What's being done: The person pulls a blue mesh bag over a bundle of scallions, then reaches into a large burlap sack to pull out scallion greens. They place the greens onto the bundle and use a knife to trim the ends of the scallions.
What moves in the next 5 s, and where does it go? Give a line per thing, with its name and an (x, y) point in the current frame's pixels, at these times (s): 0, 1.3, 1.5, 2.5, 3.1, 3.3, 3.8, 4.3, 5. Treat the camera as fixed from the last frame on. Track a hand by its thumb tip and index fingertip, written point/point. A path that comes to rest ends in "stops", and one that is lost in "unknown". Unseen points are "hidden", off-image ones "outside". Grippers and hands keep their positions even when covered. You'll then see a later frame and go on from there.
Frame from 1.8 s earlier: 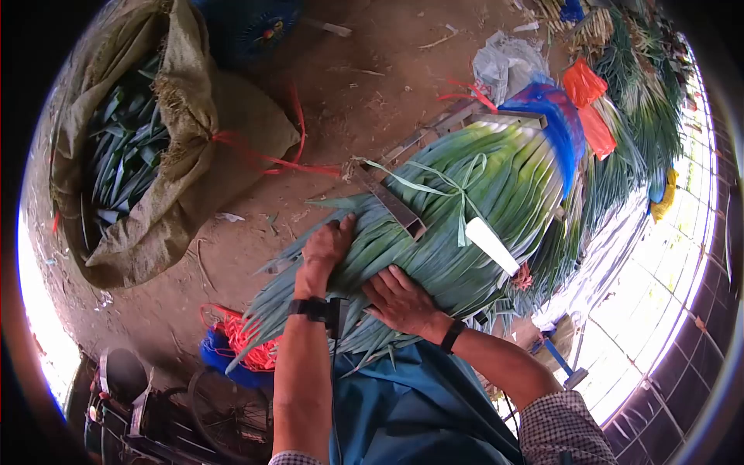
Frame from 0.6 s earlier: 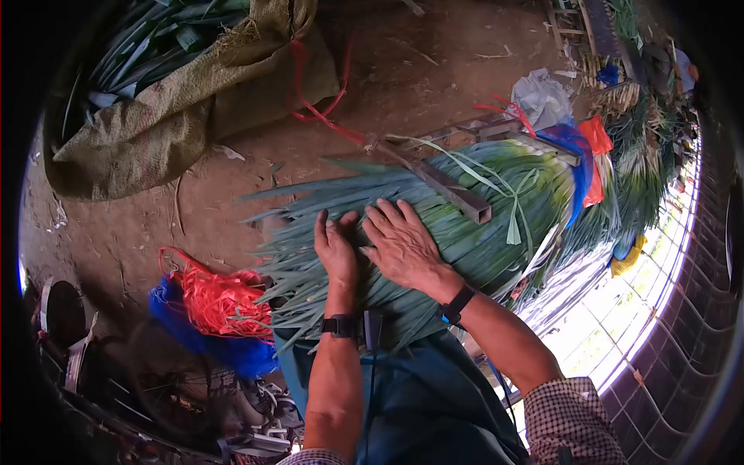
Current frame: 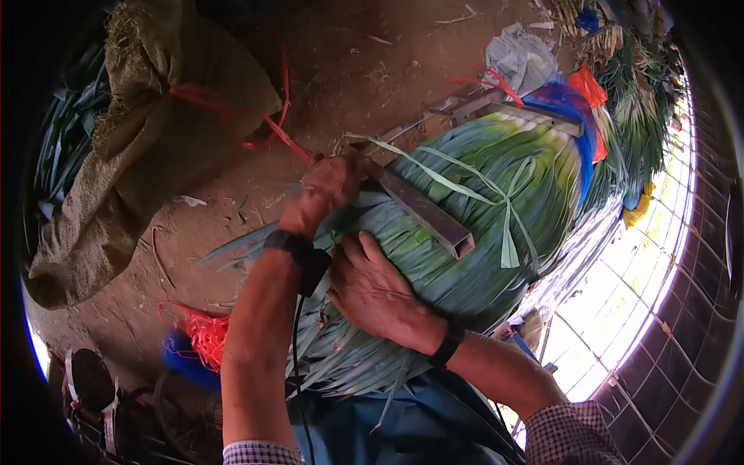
long knife with red-wrapped handle: (544, 274) (544, 274) (544, 274) (337, 277) (405, 392) (446, 355) (448, 338) (445, 324) (448, 315)
thick bunch of scallion leaf tops: (343, 296) (344, 312) (340, 315) (331, 313) (337, 327) (328, 321) (334, 331) (348, 327) (334, 321)
left hand: (368, 167)/(358, 166) (318, 220)/(312, 225) (317, 219)/(310, 224) (327, 220)/(317, 211) (325, 229)/(319, 229) (313, 218)/(307, 216) (296, 246)/(308, 236) (318, 241)/(325, 237) (310, 233)/(316, 230)
right hand: (333, 293)/(337, 264) (507, 415)/(512, 401) (545, 320)/(555, 306) (404, 329)/(417, 321) (469, 400)/(477, 386) (480, 378)/(489, 371) (475, 365)/(485, 363) (473, 349)/(477, 354) (478, 354)/(475, 350)

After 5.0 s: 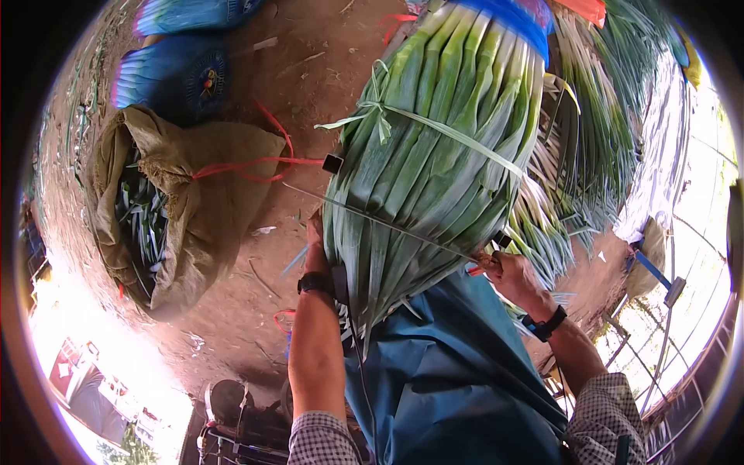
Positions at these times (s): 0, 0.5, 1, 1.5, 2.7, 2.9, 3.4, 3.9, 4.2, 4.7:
long knife with red-wrapped handle: (389, 224) (390, 222) (392, 222) (385, 229) (366, 212) (421, 243) (433, 249) hidden hidden hidden
thick bunch of scallion leaf tops: (372, 273) (378, 271) (380, 269) (377, 276) (383, 273) (384, 276) (384, 283) (387, 282) (389, 260) (377, 248)
left hand: (321, 211)/(333, 208) (322, 202)/(330, 201) (325, 205)/(334, 204) (323, 205)/(333, 204) (328, 204)/(336, 205) (328, 203)/(337, 205) (322, 218)/(334, 220) (326, 210)/(335, 211) (334, 202)/(338, 202) (327, 202)/(332, 206)
right hand: (488, 265)/(488, 263) (481, 261)/(489, 262) (480, 262)/(484, 261) (491, 273)/(498, 269) (472, 264)/(472, 269) (508, 285)/(517, 289) (516, 277)/(524, 282) (491, 271)/(500, 272) (480, 260)/(481, 257) (499, 268)/(495, 262)

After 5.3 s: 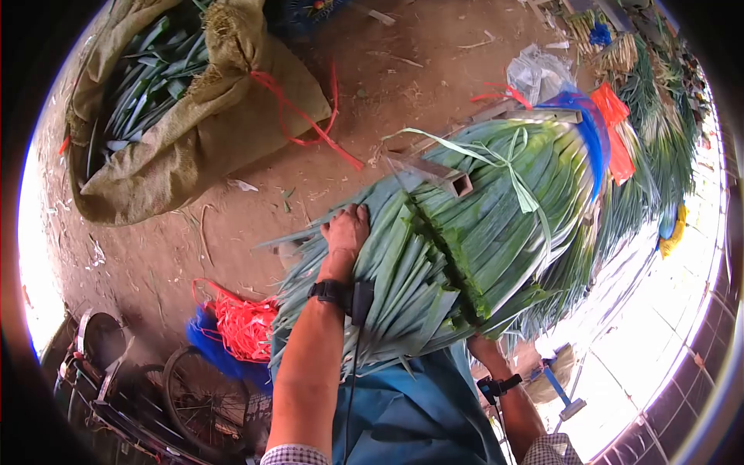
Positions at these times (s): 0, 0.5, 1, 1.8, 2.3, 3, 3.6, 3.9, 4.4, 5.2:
long knife with red-wrapped handle: (436, 244) (441, 249) (439, 246) (415, 242) (402, 241) hidden hidden hidden hidden hidden
thick bunch of scallion leaf tops: (393, 285) (390, 284) (393, 285) (393, 289) (387, 291) (370, 295) (389, 287) (390, 289) (390, 291) (383, 301)
left hand: (361, 204)/(356, 208) (363, 209)/(357, 212) (362, 210)/(358, 207) (357, 225)/(348, 210) (347, 234)/(357, 231) (333, 242)/(349, 246) (339, 233)/(360, 237) (342, 219)/(363, 221) (343, 220)/(363, 222) (340, 245)/(359, 249)
right hand: (467, 328)/(465, 323) (471, 332)/(467, 328) (470, 335)/(469, 316) (466, 352)/(467, 331) (457, 339)/(456, 323) (467, 341)/(469, 337) (458, 323)/(456, 315) (455, 321)/(455, 313) (460, 324)/(460, 321) (444, 337)/(442, 337)

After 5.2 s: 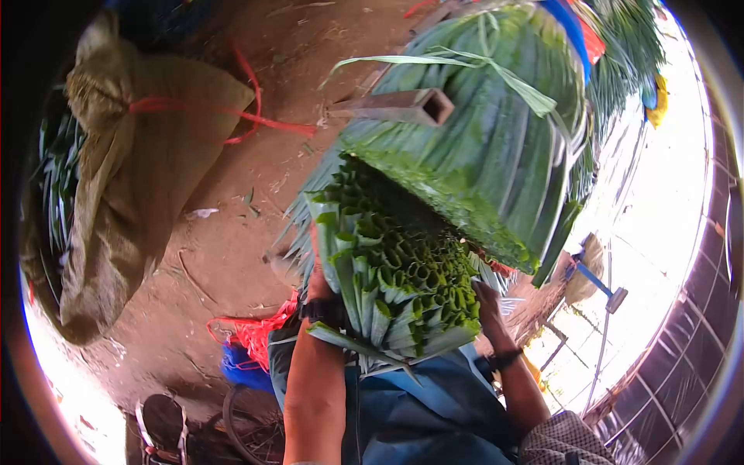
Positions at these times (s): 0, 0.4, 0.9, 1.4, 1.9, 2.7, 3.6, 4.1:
thick bunch of scallion leaf tops: (393, 273) (374, 273) (374, 283) (362, 276) (312, 331) (116, 287) (45, 177) (65, 141)
left hand: (320, 232)/(343, 226) (307, 249)/(329, 245) (331, 269)/(351, 265) (323, 259)/(344, 255) (272, 315)/(291, 307) (113, 268)/(138, 256) unknown
right hand: (474, 283)/(472, 283) (442, 271)/(433, 271) (426, 279)/(414, 275) (431, 273)/(418, 267) (404, 312)/(390, 302) (139, 255)/(142, 230) (87, 164)/(85, 173) (102, 160)/(106, 190)

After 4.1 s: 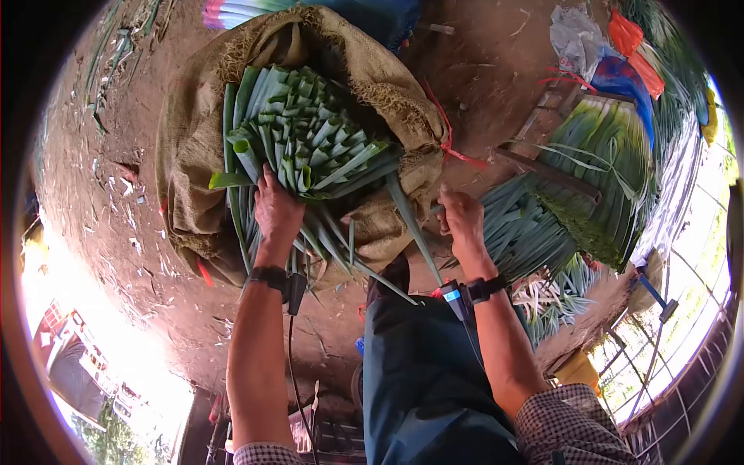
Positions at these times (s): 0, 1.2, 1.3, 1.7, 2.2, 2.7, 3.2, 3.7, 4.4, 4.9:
thick bunch of scallion leaf tops: (300, 139) (320, 165) (329, 197) stops
small bunch of scallion leaves: (521, 230) (521, 230) (521, 230) (521, 230) (522, 236) (519, 233) (524, 243) (530, 240) (527, 236) (535, 239)
left hand: (302, 193)/(263, 164) (386, 258)/(374, 220) (399, 269)/(384, 238) (512, 305)/(495, 272) (505, 218)/(493, 198) (517, 215)/(508, 190) (506, 234)/(512, 230) (530, 247)/(511, 230) (534, 271)/(508, 238) (535, 257)/(513, 239)
right hand: (437, 185)/(437, 205) (486, 308)/(490, 300) (502, 308)/(505, 302) (562, 310)/(564, 301) (547, 256)/(543, 249) (537, 258)/(536, 249) (553, 256)/(542, 247) (561, 257)/(544, 246) (535, 261)/(538, 241) (541, 255)/(538, 246)

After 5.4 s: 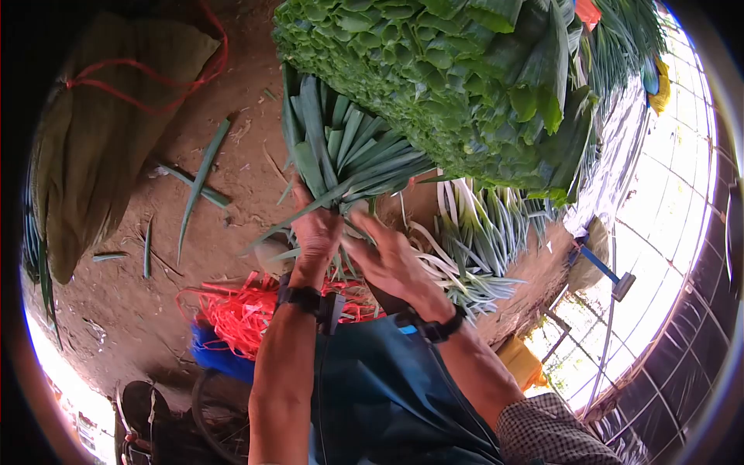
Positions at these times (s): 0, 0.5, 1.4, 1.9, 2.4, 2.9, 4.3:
long knife with red-wrapped handle: hidden hidden (430, 120) (351, 71) (327, 81) (333, 92) (381, 132)
small bunch of scallion leaves: (339, 157) (341, 156) (344, 151) (344, 153) (345, 150) (341, 152) (354, 164)
left hand: (343, 194)/(303, 171) (339, 196)/(301, 172) (328, 207)/(305, 180) (327, 209)/(296, 180) (328, 207)/(296, 183) (324, 206)/(303, 183) (353, 209)/(340, 199)
right hand: (352, 238)/(356, 207) (389, 197)/(390, 183) (523, 298)/(527, 261) (449, 179)/(407, 117) (389, 168)/(355, 112) (365, 141)/(340, 102) (452, 201)/(408, 165)

